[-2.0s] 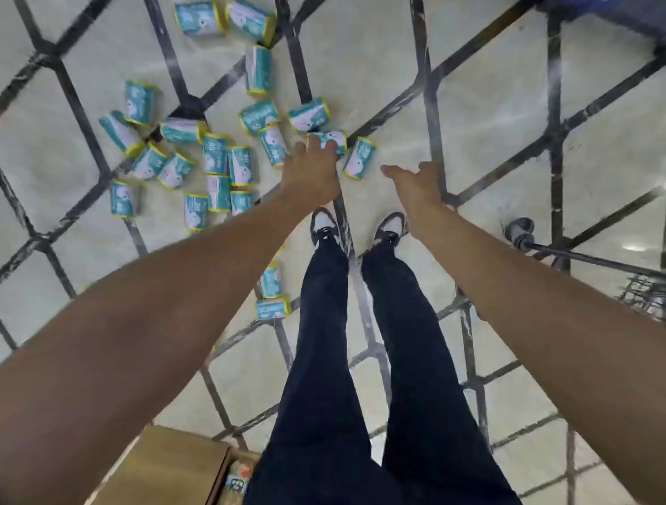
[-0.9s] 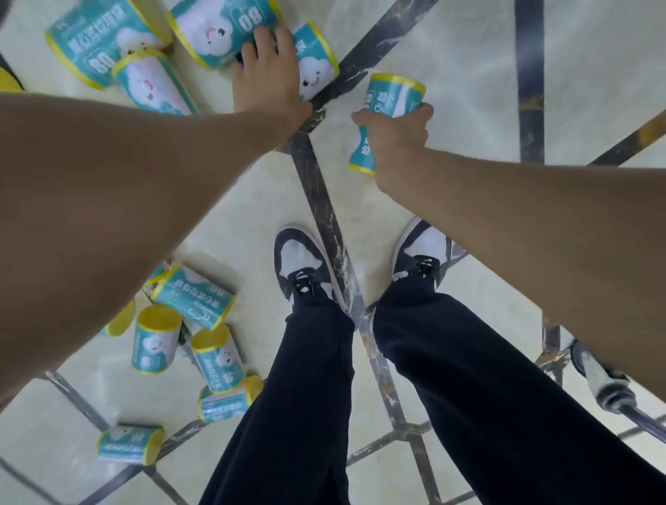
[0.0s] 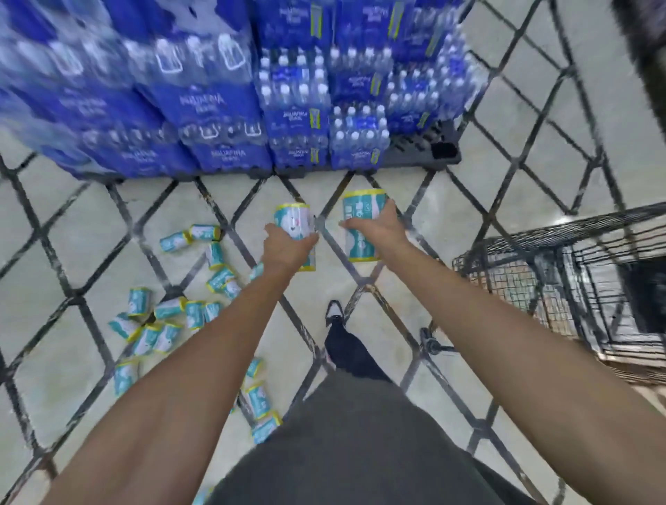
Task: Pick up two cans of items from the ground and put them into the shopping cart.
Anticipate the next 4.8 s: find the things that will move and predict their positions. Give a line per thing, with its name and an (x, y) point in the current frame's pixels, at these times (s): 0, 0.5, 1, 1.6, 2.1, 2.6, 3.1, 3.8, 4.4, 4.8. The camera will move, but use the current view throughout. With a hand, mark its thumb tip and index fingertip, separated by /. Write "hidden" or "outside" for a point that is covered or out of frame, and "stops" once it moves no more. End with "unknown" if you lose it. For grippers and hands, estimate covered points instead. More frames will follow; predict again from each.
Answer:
teal can with yellow lid: (297, 235) (490, 298) outside (613, 280) (554, 260) (552, 261) (556, 268) stops
teal can with yellow lid: (365, 224) (618, 330) outside outside (584, 261) (573, 263) (576, 267) stops
left hand: (315, 232)/(283, 229) (529, 307)/(474, 290) outside (639, 279)/(600, 277) (574, 259)/(538, 261) (562, 260)/(534, 259) (618, 254)/(590, 255) outside outside outside
right hand: (341, 222)/(372, 208) (594, 327)/(622, 305) outside outside (578, 258)/(594, 250) (583, 259)/(590, 250) (656, 258)/(645, 249) (639, 484)/(593, 435) outside (273, 490)/(247, 469)

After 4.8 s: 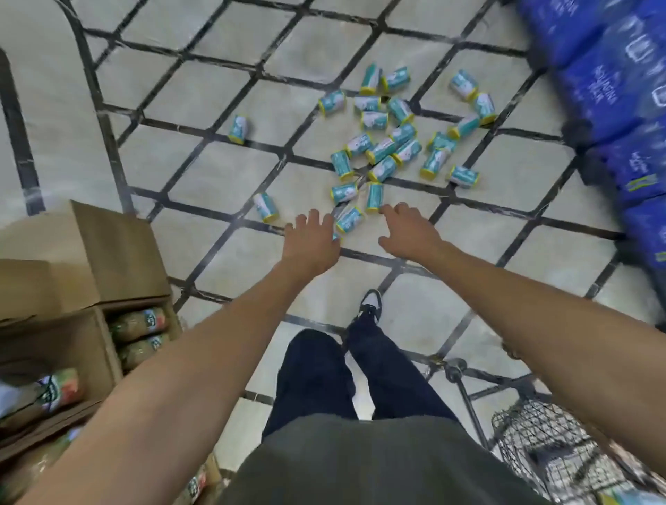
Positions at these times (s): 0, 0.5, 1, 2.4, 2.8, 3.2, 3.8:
teal can with yellow lid: (328, 236) (328, 236) (332, 240) (430, 187) (571, 355) outside outside
teal can with yellow lid: (349, 220) (349, 220) (347, 220) (497, 218) (632, 442) outside outside
left hand: (334, 239)/(323, 223) (314, 241)/(318, 224) (323, 239)/(334, 225) (473, 188)/(440, 176) (640, 442)/(610, 397) outside outside
right hand: (382, 240)/(385, 213) (357, 215)/(351, 197) (354, 226)/(338, 214) (493, 176)/(523, 201) (663, 458)/outside outside outside

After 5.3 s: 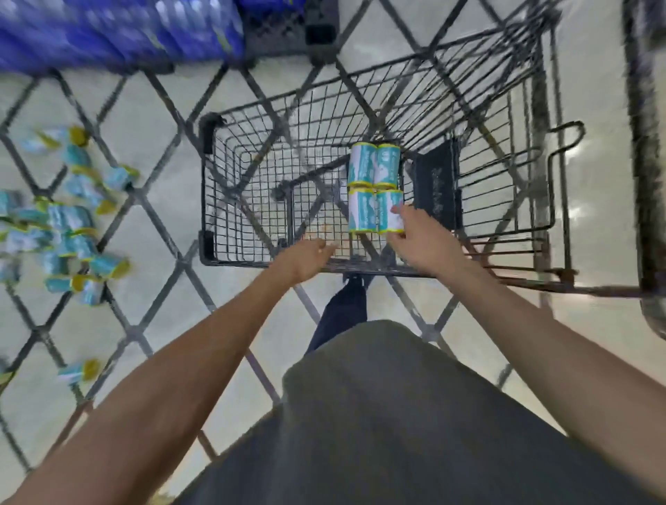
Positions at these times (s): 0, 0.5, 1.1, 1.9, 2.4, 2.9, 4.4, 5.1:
black wire shopping cart: (390, 172) (390, 166) (380, 178) (311, 183) (284, 181) (274, 183) (276, 193) (276, 193)
left hand: (338, 242)/(321, 246) (297, 277)/(286, 273) (260, 282)/(253, 286) (173, 298)/(170, 302) (136, 296)/(141, 297) (129, 300)/(128, 293) outside outside
right hand: (388, 233)/(395, 213) (412, 296)/(425, 269) (376, 299)/(387, 297) (280, 312)/(295, 307) (242, 305)/(260, 301) (225, 307)/(245, 294) outside outside

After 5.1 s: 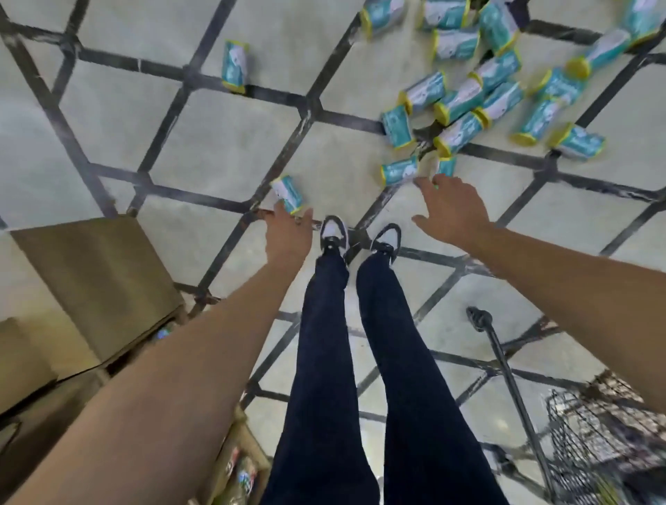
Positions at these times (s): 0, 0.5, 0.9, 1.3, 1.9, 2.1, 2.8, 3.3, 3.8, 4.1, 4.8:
teal can with yellow lid: (288, 194) (286, 190) (296, 192) (353, 166) (594, 420) outside outside outside outside outside outside
teal can with yellow lid: (400, 171) (395, 173) (394, 169) (445, 173) outside outside outside outside outside outside outside
left hand: (310, 211)/(283, 207) (300, 187)/(277, 195) (311, 186)/(288, 189) (378, 160)/(344, 159) outside/(583, 363) outside outside outside outside outside outside
right hand: (414, 217)/(421, 179) (398, 186)/(392, 160) (386, 185)/(394, 161) (426, 162)/(451, 154) outside outside outside outside outside outside outside

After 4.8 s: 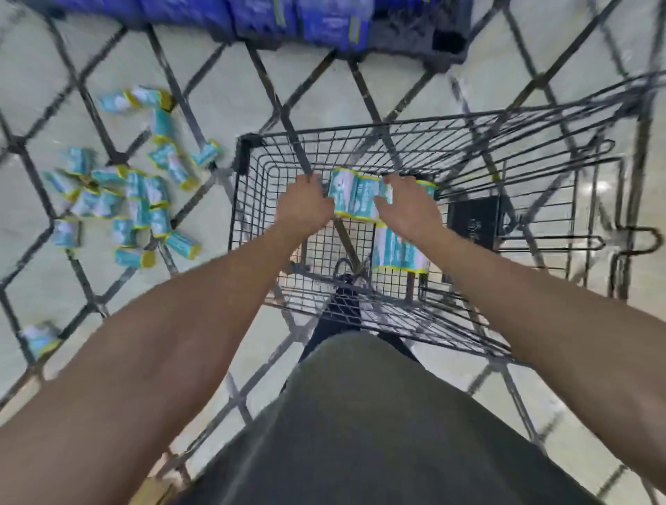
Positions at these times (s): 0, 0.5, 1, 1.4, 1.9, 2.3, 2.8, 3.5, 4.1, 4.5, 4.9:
teal can with yellow lid: (134, 257) (134, 257) (134, 257) (134, 257) (134, 257) (134, 257) (134, 256) (38, 253) outside (39, 395) (241, 396)
teal can with yellow lid: (182, 245) (182, 245) (182, 245) (182, 245) (182, 245) (182, 245) (179, 240) (89, 233) (9, 321) (153, 412) (348, 430)
left hand: (329, 199)/(316, 183) (231, 348)/(214, 321) outside outside outside (98, 273)/(101, 250) (132, 262)/(141, 249) (38, 244)/(31, 237) outside (31, 420)/(29, 371) (266, 426)/(244, 381)
right hand: (377, 198)/(388, 184) (321, 332)/(331, 293) (41, 437)/(42, 386) outside (50, 273)/(66, 249) (129, 256)/(148, 236) (172, 250)/(182, 233) (60, 229)/(92, 219) outside/(18, 291) (93, 413)/(146, 388) (304, 435)/(343, 403)

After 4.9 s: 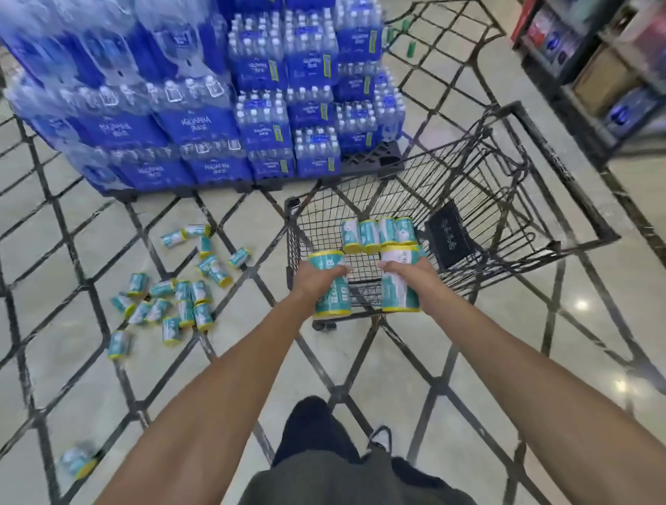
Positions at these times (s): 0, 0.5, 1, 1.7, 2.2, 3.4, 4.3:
teal can with yellow lid: (330, 283) (353, 246) (352, 267) (355, 262) (356, 262) (356, 262) hidden
teal can with yellow lid: (401, 278) (401, 246) (378, 263) (375, 259) (374, 260) (374, 260) hidden
left hand: (352, 270)/(330, 270) (375, 224)/(350, 236) (365, 250)/(338, 257) (357, 256)/(346, 255) (350, 216)/(339, 212) (52, 342)/(41, 338) (138, 321)/(131, 319)
right hand: (375, 268)/(392, 263) (378, 227)/(403, 234) (364, 249)/(393, 251) (383, 254)/(389, 255) (377, 216)/(382, 207) (97, 311)/(108, 291) (164, 307)/(184, 296)

